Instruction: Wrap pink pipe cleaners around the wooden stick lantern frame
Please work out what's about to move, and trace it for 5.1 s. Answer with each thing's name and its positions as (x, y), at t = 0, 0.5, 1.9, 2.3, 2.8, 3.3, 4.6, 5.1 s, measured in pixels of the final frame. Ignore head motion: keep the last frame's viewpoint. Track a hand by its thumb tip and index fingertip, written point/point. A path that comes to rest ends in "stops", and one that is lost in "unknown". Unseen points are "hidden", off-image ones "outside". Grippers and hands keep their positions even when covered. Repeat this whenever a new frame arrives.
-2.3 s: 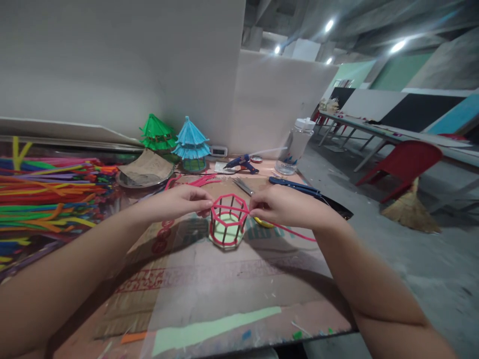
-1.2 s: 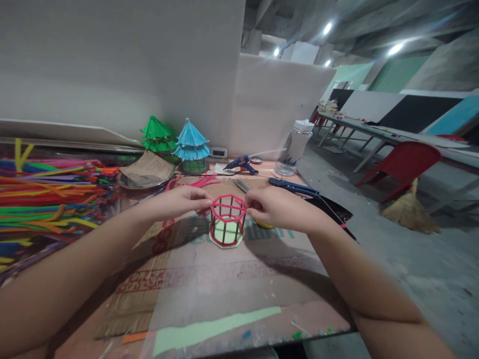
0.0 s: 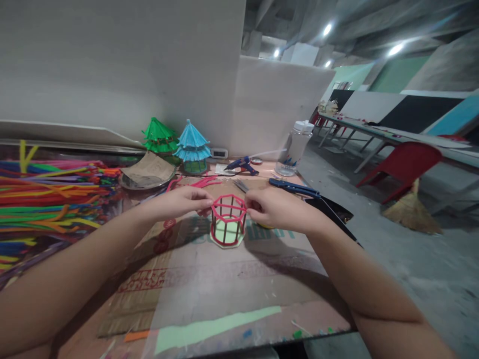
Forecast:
wooden stick lantern frame: (228, 220) (228, 219) (223, 218) (222, 212) (223, 212) (211, 192) (208, 197) (208, 196)
blue hot glue gun: (241, 164) (241, 164) (241, 164) (239, 164) (251, 157) (242, 168) (235, 190) (236, 190)
pink pipe cleaner: (246, 208) (246, 206) (249, 208) (244, 204) (246, 205) (238, 202) (230, 202) (230, 202)
left hand: (218, 205)/(211, 212) (218, 204)/(209, 212) (214, 220)/(216, 215) (211, 202)/(213, 207) (210, 202)/(214, 206) (196, 188)/(200, 190) (199, 190)/(203, 191) (200, 191)/(204, 191)
right hand: (247, 210)/(252, 215) (247, 207)/(250, 212) (255, 183)/(255, 180) (242, 171)/(245, 167) (246, 166)/(247, 169) (239, 183)/(245, 183) (231, 201)/(235, 201) (231, 201)/(236, 200)

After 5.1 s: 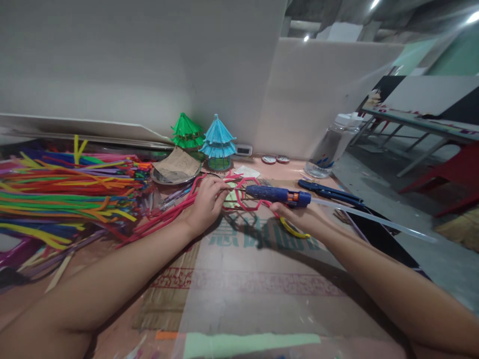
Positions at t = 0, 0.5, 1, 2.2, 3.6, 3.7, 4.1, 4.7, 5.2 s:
wooden stick lantern frame: (234, 196) (234, 196) (235, 196) (223, 176) stops
blue hot glue gun: (278, 196) (278, 196) (277, 195) (297, 185) (295, 186) stops
pink pipe cleaner: (259, 204) (259, 204) (259, 204) (269, 202) stops
left hand: (226, 190)/(230, 190) (226, 190)/(230, 191) (227, 190)/(230, 191) (204, 172)/(208, 172) stops
right hand: (263, 205)/(266, 203) (263, 206)/(264, 201) (264, 204)/(264, 203) (282, 193)/(273, 197) (276, 193)/(273, 194) (277, 193)/(273, 194) (276, 194)/(279, 197) stops

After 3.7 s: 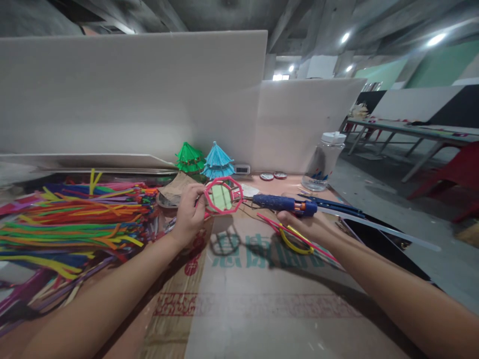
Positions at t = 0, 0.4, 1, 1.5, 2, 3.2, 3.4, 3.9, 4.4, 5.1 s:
wooden stick lantern frame: (222, 196) (223, 196) (223, 196) (222, 197) (225, 205) (249, 221) (249, 222) (248, 222) (250, 221) (255, 233)
blue hot glue gun: (284, 204) (283, 204) (283, 204) (282, 204) (278, 184) (262, 173) (263, 173) (257, 174) (259, 178) (259, 181)
left hand: (205, 195)/(209, 194) (206, 195)/(209, 195) (206, 195)/(209, 194) (206, 196)/(209, 195) (216, 201)/(219, 201) (236, 224)/(239, 226) (236, 224)/(238, 226) (236, 225)/(239, 227) (236, 224)/(238, 227) (240, 231)/(245, 230)
right hand: (271, 211)/(269, 211) (269, 212)/(275, 214) (269, 211)/(276, 213) (270, 211)/(273, 213) (271, 188)/(273, 201) (256, 179)/(257, 178) (258, 178)/(260, 180) (253, 180)/(254, 179) (257, 182)/(258, 179) (271, 221)/(273, 225)

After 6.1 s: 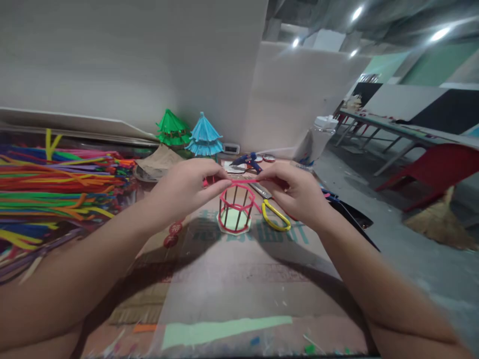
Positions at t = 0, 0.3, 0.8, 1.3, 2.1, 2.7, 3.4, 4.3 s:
pink pipe cleaner: (247, 182) (243, 186) (241, 187) (243, 187) (244, 189) (243, 189) (247, 190) (253, 199)
left hand: (231, 182)/(226, 186) (228, 178)/(223, 184) (229, 187)/(224, 190) (217, 190)/(220, 193) (221, 201)/(220, 211) (229, 184)/(228, 189) (236, 192)/(232, 195) (226, 177)/(227, 177)
right hand: (263, 182)/(256, 184) (257, 185)/(250, 186) (249, 187)/(241, 191) (255, 186)/(239, 189) (254, 190)/(235, 193) (254, 190)/(238, 194) (255, 190)/(246, 192) (261, 194)/(258, 200)

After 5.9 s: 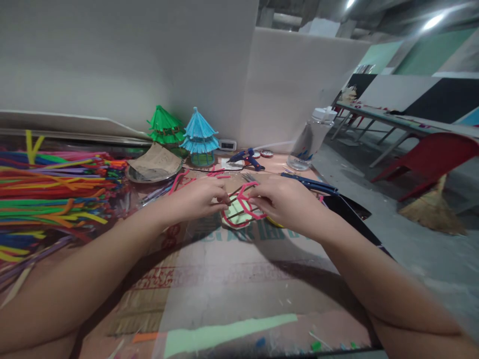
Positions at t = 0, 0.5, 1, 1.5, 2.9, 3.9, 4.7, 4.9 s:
wooden stick lantern frame: (242, 206) (242, 206) (233, 198) stops
pink pipe cleaner: (248, 199) (247, 200) (260, 192) (254, 190) (246, 182) (247, 184) (255, 189) (255, 189)
left hand: (228, 207)/(226, 208) (229, 207)/(226, 209) (221, 200)/(221, 201) (221, 202)/(223, 201) (209, 173)/(215, 172) (213, 177)/(210, 175) (208, 190)/(201, 191) (211, 186)/(196, 189)
right hand: (253, 198)/(248, 206) (252, 200)/(251, 208) (267, 185)/(270, 191) (260, 190)/(259, 194) (261, 188)/(256, 191) (260, 187)/(258, 191) (272, 172)/(273, 177) (274, 175)/(272, 178)

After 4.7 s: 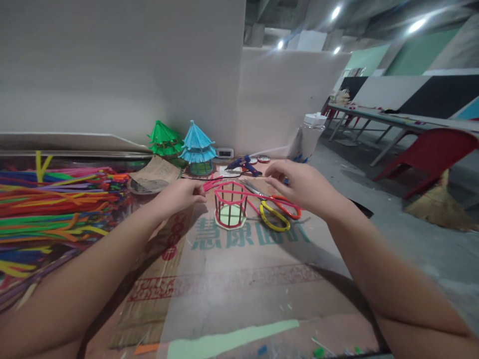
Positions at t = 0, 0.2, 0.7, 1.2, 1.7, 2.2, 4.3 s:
pink pipe cleaner: (251, 195) (251, 195) (250, 196) (238, 202) (236, 204) (237, 204) (254, 193)
left hand: (207, 198)/(200, 200) (209, 194)/(195, 197) (217, 208)/(216, 209) (226, 210)/(222, 215) (225, 210)/(227, 216) (226, 211)/(225, 218) (229, 216)/(222, 199)
right hand: (266, 178)/(267, 182) (268, 181)/(267, 184) (265, 183)/(263, 186) (242, 200)/(240, 206) (241, 208)/(241, 214) (241, 207)/(243, 214) unknown

